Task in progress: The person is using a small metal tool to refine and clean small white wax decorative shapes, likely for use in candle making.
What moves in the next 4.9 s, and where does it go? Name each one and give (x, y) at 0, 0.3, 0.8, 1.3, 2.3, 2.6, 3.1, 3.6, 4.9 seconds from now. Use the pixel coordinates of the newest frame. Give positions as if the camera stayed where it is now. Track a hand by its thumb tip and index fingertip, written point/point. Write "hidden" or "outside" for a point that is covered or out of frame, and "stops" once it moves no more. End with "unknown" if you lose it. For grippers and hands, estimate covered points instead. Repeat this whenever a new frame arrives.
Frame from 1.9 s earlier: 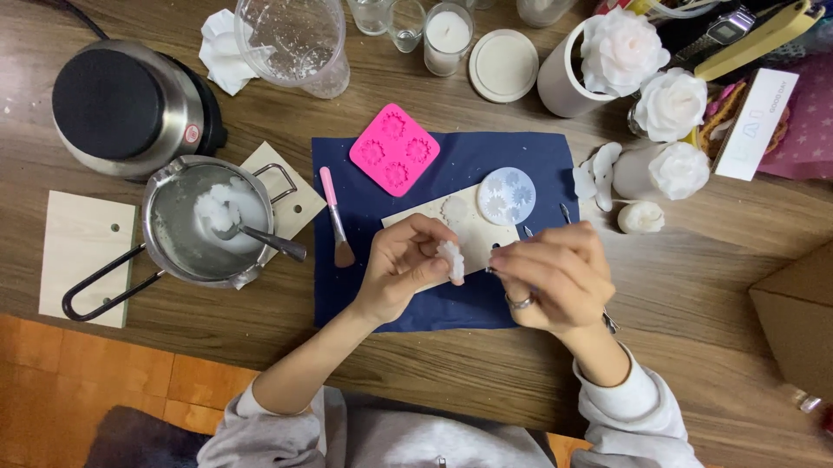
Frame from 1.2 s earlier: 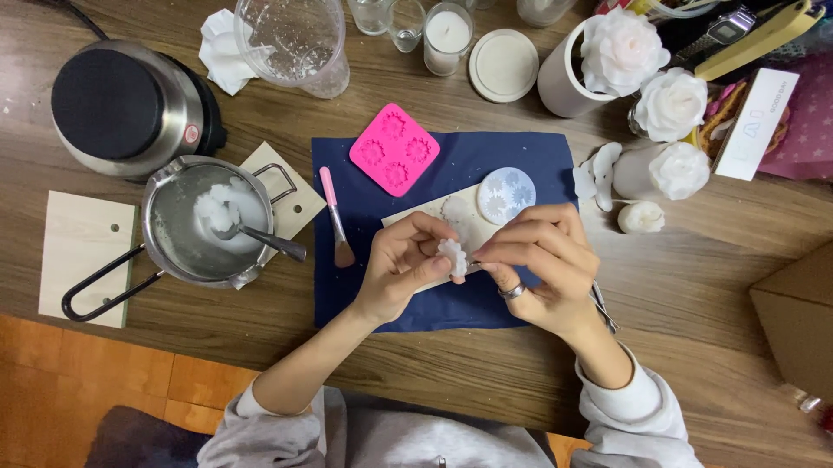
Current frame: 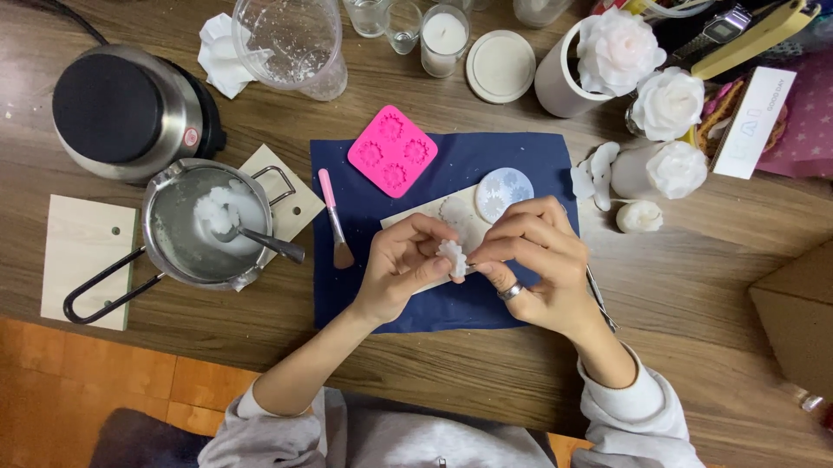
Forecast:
small white wax flower: (452, 259) (451, 259) (432, 229) (438, 202) (437, 199) (434, 204) (430, 211) (424, 210) (452, 262)
small flat metal blade: (472, 265) (473, 266) (496, 226) (502, 189) (499, 197) (498, 195) (502, 204) (501, 209) (472, 256)
left hand: (450, 264)/(459, 241) (449, 263)/(458, 240) (433, 232)/(428, 219) (430, 216)/(430, 177) (433, 221)/(435, 173) (438, 228)/(434, 178) (426, 220)/(430, 187) (420, 210)/(415, 192) (452, 264)/(459, 242)
right hand: (476, 256)/(471, 263) (476, 260)/(475, 266) (497, 229)/(495, 226) (529, 209)/(506, 193) (496, 199)/(500, 200) (493, 200)/(500, 201) (521, 206)/(522, 196) (507, 212)/(516, 208) (475, 252)/(477, 251)

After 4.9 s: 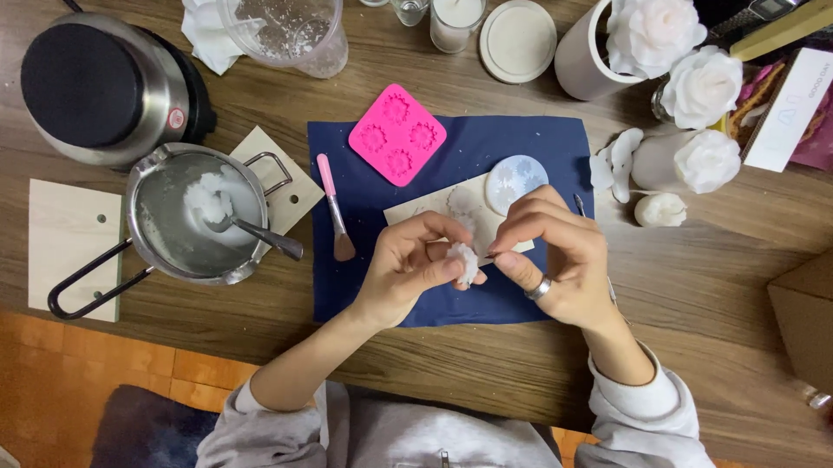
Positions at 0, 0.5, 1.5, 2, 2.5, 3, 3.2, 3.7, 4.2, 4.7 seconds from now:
small white wax flower: (463, 263) (442, 247) (446, 251) (448, 257) (448, 263) (456, 270) (455, 271) (444, 267) (446, 249) (462, 194)
small flat metal blade: (487, 259) (486, 244) (498, 232) (499, 233) (500, 248) (501, 257) (499, 262) (480, 270) (485, 272) (521, 221)
left hand: (463, 265)/(471, 241) (449, 251)/(443, 236) (450, 252)/(440, 237) (457, 261)/(446, 243) (460, 266)/(454, 256) (463, 275)/(456, 273) (458, 274)/(453, 271) (450, 269)/(443, 255) (450, 257)/(446, 235) (434, 186)/(461, 171)
right hand: (490, 255)/(491, 253) (493, 253)/(498, 247) (503, 242)/(485, 244) (502, 248)/(485, 246) (503, 259)/(488, 255) (501, 269)/(486, 265) (502, 275)/(485, 269) (501, 285)/(488, 269) (507, 276)/(494, 267) (517, 207)/(512, 205)

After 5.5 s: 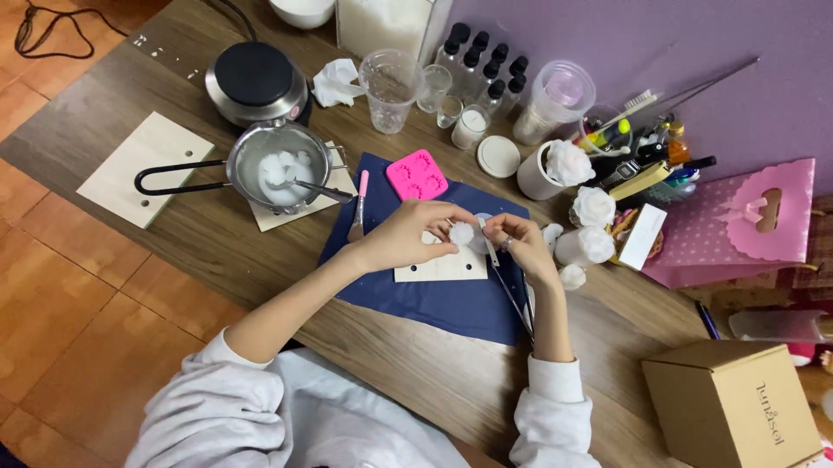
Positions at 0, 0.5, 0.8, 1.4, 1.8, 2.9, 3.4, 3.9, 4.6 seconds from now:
small white wax flower: (461, 234) (418, 207) (411, 210) (414, 213) (413, 212) (426, 206) (427, 202) (426, 213) (482, 167)
left hand: (455, 252)/(477, 218) (431, 215)/(421, 193) (418, 215)/(413, 197) (424, 224)/(412, 197) (423, 223)/(412, 193) (411, 204)/(428, 186) (416, 205)/(423, 182) (426, 214)/(426, 189) (476, 157)/(480, 155)

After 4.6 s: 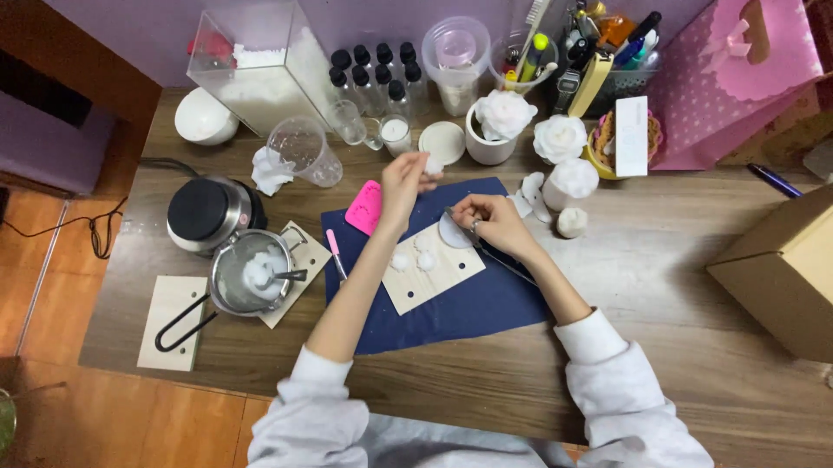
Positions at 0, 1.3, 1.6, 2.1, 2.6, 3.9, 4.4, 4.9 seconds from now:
small white wax flower: (433, 165) (433, 142) stops
small flat metal blade: (461, 226) (449, 224) (437, 228) (434, 223) (435, 229) stops
left hand: (424, 157)/(430, 155) (434, 189)/(440, 178) (386, 229)/(392, 225) (396, 258)/(394, 220) (405, 264)/(401, 233) unknown
right hand: (456, 219)/(454, 216) (443, 215)/(440, 210) (435, 220)/(433, 217) (430, 215)/(428, 216) (431, 217)/(431, 218) stops

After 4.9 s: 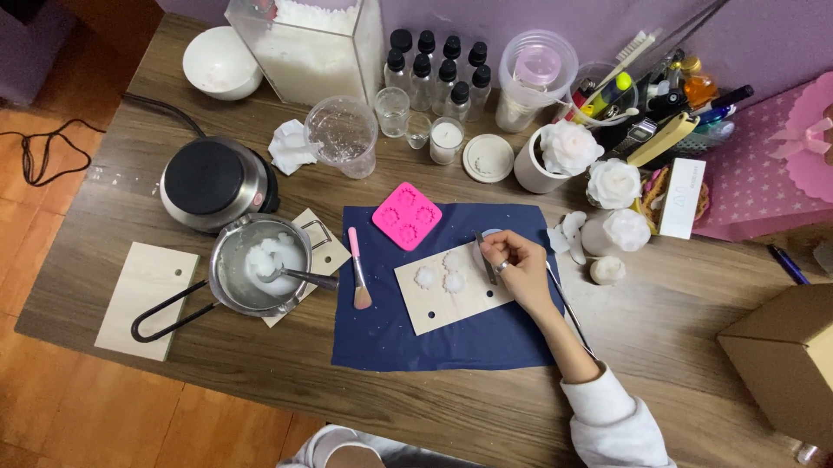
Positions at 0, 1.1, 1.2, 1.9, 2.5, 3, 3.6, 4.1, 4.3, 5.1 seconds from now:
small flat metal blade: (485, 260) (481, 256) (481, 257) (482, 256) (486, 258) (471, 263) (463, 288) stops
small white wax flower: (454, 261) hidden hidden (451, 256) (434, 251) (442, 269) (445, 283) stops
right hand: (482, 246)/(482, 246) (476, 245)/(476, 245) (476, 246)/(476, 245) (478, 245)/(477, 246) (483, 246)/(481, 251) (473, 267)/(473, 265) (484, 286)/(472, 284) (485, 289)/(468, 286) stops

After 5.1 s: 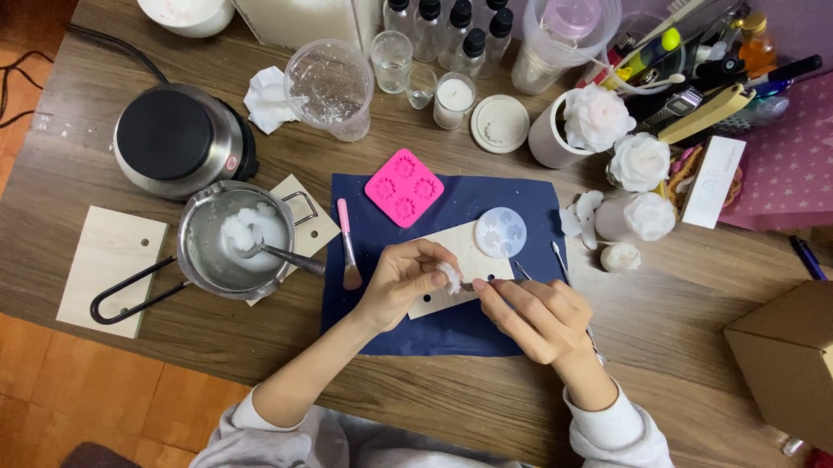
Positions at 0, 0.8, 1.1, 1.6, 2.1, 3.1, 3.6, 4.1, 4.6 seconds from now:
small flat metal blade: (470, 286) (486, 287) (487, 289) (487, 291) (482, 273) (477, 280) (475, 283) stops
left hand: (448, 276)/(458, 262) (451, 284)/(461, 271) (455, 287)/(465, 275) (455, 290)/(466, 276) (454, 283)/(460, 261) (458, 287)/(465, 269) (459, 289)/(466, 271) (456, 283)/(462, 266) (458, 280)/(466, 265)
right hand: (507, 293)/(474, 285) (508, 297)/(474, 288) (507, 299)/(474, 288) (501, 303)/(479, 290) (487, 271)/(481, 273) (477, 271)/(473, 277) (475, 273)/(473, 281) (480, 273)/(473, 281) (491, 272)/(475, 280)

